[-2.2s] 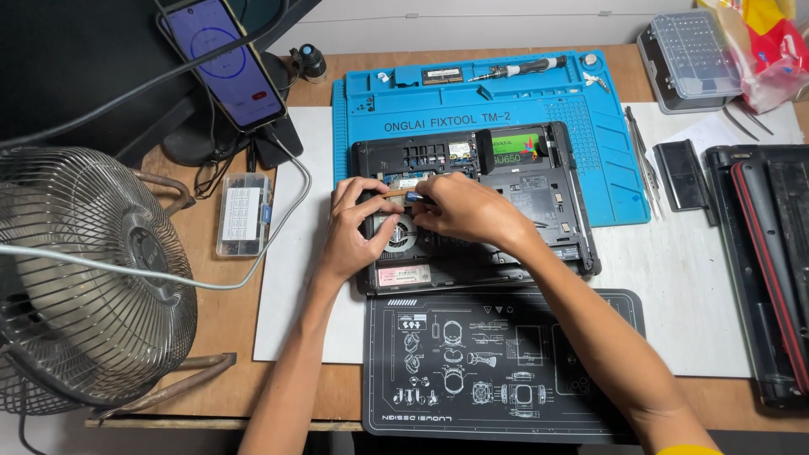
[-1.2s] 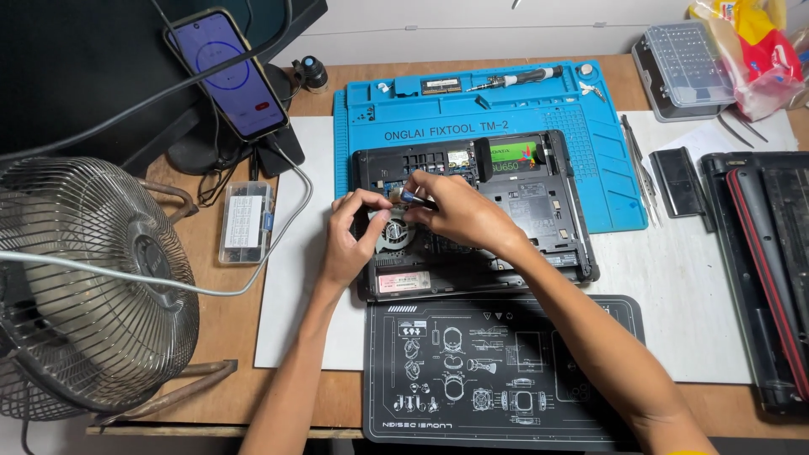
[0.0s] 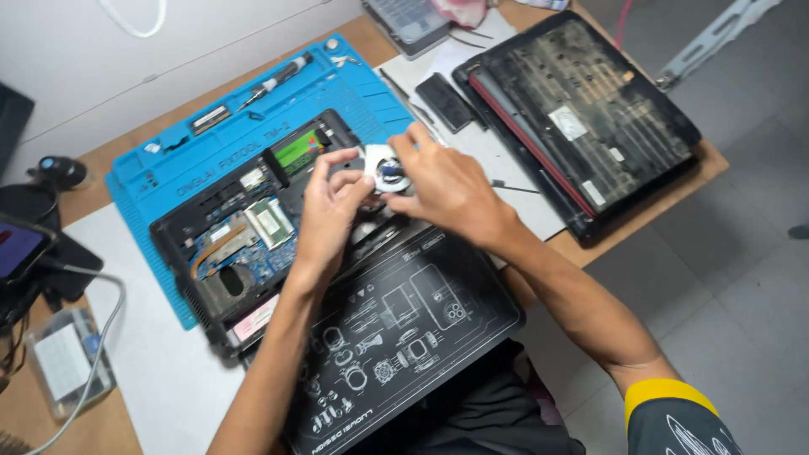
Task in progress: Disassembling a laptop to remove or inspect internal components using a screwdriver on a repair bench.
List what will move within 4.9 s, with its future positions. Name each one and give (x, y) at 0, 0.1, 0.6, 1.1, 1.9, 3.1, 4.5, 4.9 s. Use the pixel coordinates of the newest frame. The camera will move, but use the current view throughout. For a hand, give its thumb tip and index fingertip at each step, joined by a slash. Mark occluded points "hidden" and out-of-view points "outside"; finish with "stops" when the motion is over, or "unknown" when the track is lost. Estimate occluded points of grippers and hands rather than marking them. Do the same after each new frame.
opened black laptop: (278, 234) (278, 234) (278, 234) (312, 221) (302, 221) (287, 210) (290, 214) (300, 217)
small silver laptop cooling fan: (387, 171) (436, 141) (616, 144) stops
thin black screwdriver with blue cap: (393, 169) (444, 139) (630, 134) (460, 170) (395, 213) (401, 107) (376, 83) (361, 87)
left hand: (372, 180)/(357, 152) (417, 164)/(411, 141) (568, 156)/(575, 140) (269, 145)/(264, 140) (279, 136)/(264, 164) (286, 137)/(245, 158) (288, 140)/(249, 156) (296, 142)/(259, 156)
right hand: (391, 204)/(396, 151) (435, 172)/(449, 125) (592, 160)/(640, 135) (442, 163)/(437, 144) (383, 228)/(372, 214) (405, 111)/(442, 101) (369, 82)/(405, 62) (355, 72)/(382, 42)

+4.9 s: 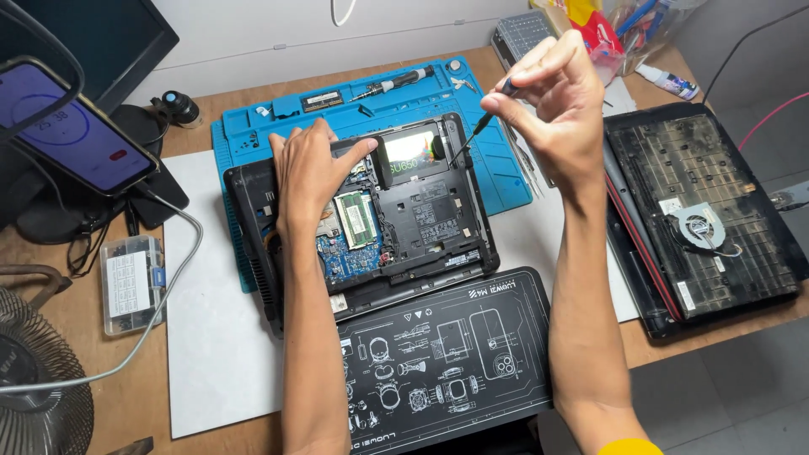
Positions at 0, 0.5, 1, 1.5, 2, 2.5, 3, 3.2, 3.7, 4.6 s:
thin black screwdriver with blue cap: (487, 118) (470, 115) (465, 104) (460, 95) (505, 65) (497, 71) (503, 58) (494, 63) (478, 74) (491, 63)
left hand: (376, 145)/(334, 148) (366, 151)/(333, 159) (363, 155)/(335, 157) (356, 154)/(341, 154) (384, 149)/(386, 139) (414, 156)/(401, 147) (397, 142)/(394, 147) (394, 141)/(391, 147) (384, 135)/(384, 138) (392, 123)/(392, 124)
right hand: (484, 101)/(526, 80) (474, 100)/(495, 81) (469, 89)/(484, 69) (464, 86)/(473, 58) (532, 40)/(559, 15) (529, 39)/(557, 20) (535, 34)/(548, 10) (511, 46)/(514, 34) (493, 62)/(494, 54) (543, 27)/(543, 25)

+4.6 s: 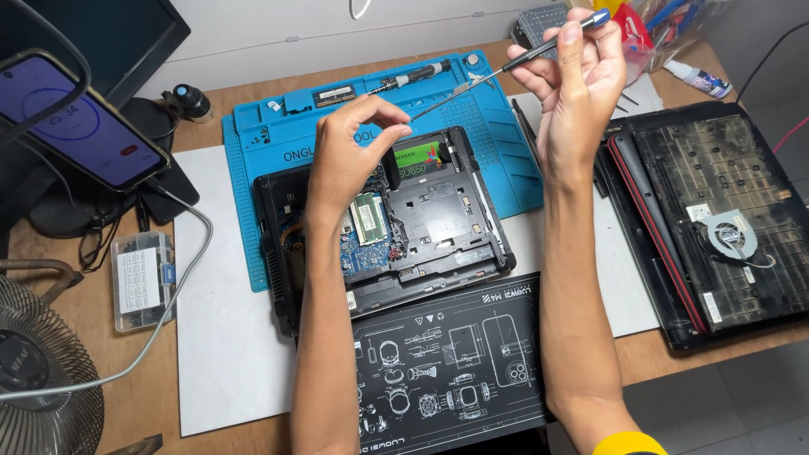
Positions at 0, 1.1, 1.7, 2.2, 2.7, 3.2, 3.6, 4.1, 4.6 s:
thin black screwdriver with blue cap: (516, 62) (511, 62) (510, 63) (496, 65) (490, 66) (491, 64) (488, 65) (435, 95) (439, 90)
left hand: (409, 124)/(409, 125) (405, 125)/(406, 129) (395, 119)/(400, 127) (370, 116)/(374, 127) (239, 138)/(243, 142) (244, 136)/(253, 132) (243, 150)/(241, 130) (251, 174)/(253, 160) (251, 170)/(260, 164)
right hand: (575, 25)/(574, 22) (563, 22)/(567, 22) (566, 20)/(571, 20) (552, 21)/(557, 22) (537, 21)/(547, 20) (533, 18)/(545, 21) (530, 18)/(540, 18) (446, 70)/(448, 58) (431, 87)/(426, 83)

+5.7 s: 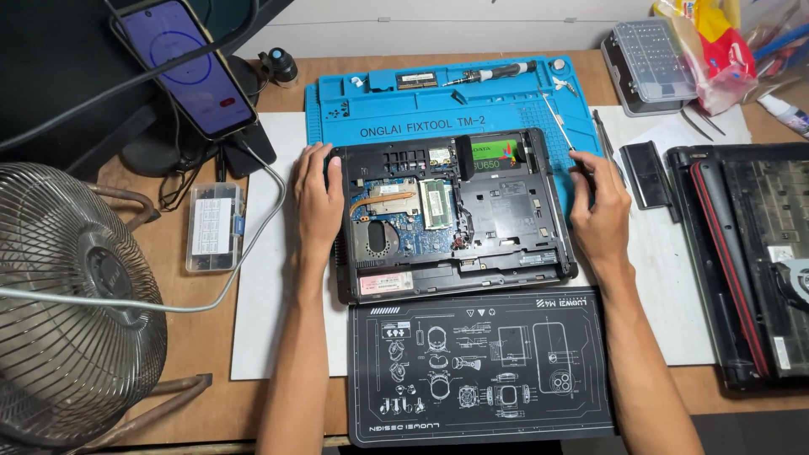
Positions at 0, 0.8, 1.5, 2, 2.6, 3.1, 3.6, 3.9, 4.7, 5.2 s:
thin black screwdriver with blue cap: (575, 158) (598, 157) (605, 156) (582, 163) (575, 151) stops
black and silver precision screwdriver: (492, 73) (492, 73) (492, 73) (492, 73) (492, 73) (491, 75) (494, 76) (537, 98) (599, 144) (605, 187)
left hand: (333, 158)/(332, 144) (328, 160)/(332, 147) (329, 160)/(332, 148) (330, 161)/(333, 149) (344, 155)/(349, 140) (348, 157)/(355, 148) stops
right hand: (579, 172)/(570, 155) (580, 172)/(584, 157) (584, 172)/(586, 153) (563, 184)/(565, 166) (548, 147)/(546, 137) (513, 91)/(506, 69) (510, 74)/(504, 73) (539, 110)/(545, 98) (591, 160)/(598, 158) (585, 174)/(596, 168)

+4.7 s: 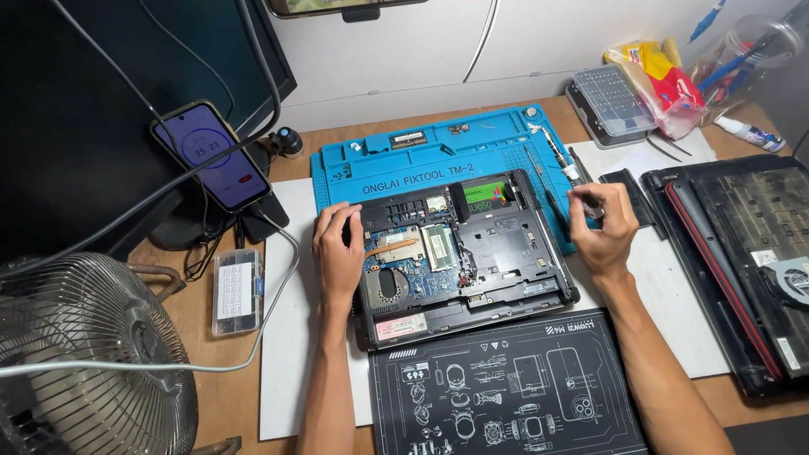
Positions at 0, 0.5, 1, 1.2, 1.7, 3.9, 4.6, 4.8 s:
black and silver precision screwdriver: (575, 177) (586, 214) (534, 224) (537, 228) (536, 229) (553, 211) (521, 192) (518, 189)
left hand: (352, 214)/(360, 207) (351, 214)/(359, 207) (353, 213)/(363, 208) (352, 214)/(362, 208) (352, 213)/(362, 208) outside/(416, 447) (446, 208)/(458, 185) (445, 201)/(460, 184)
right hand: (571, 191)/(577, 189) (566, 205)/(575, 199) (525, 230)/(538, 220) (522, 244)/(540, 224) (517, 244)/(541, 229) (536, 209)/(556, 208) (497, 205)/(523, 187) (504, 199)/(522, 188)

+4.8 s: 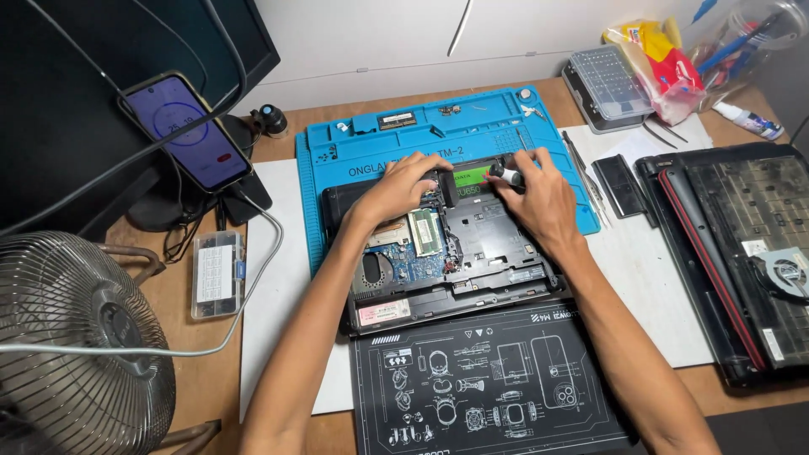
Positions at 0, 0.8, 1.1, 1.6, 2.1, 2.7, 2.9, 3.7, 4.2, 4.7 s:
black and silver precision screwdriver: (508, 174) (510, 186) (509, 185) (523, 182) (530, 174) (577, 188) (583, 186) (568, 161) (553, 168) (552, 168)
green and black SSD: (473, 181) (477, 181) (480, 179) (483, 179) (483, 176) (486, 176) (486, 176) (481, 175) (440, 139) (332, 178)
left hand: (433, 186)/(450, 168) (454, 177)/(450, 179) (457, 175)/(450, 178) (459, 169)/(459, 168) (461, 155)/(461, 153) (467, 160)/(459, 159) (469, 158)/(463, 161) (470, 168)/(464, 149) (428, 145)/(420, 112) (335, 192)/(323, 164)
right hand: (495, 185)/(513, 174) (505, 177)/(516, 183) (507, 176)/(519, 183) (508, 173)/(520, 180) (520, 169)/(529, 170) (546, 183)/(557, 169) (557, 184)/(563, 172) (557, 183)/(555, 181) (539, 196)/(551, 187) (550, 186)/(555, 178)

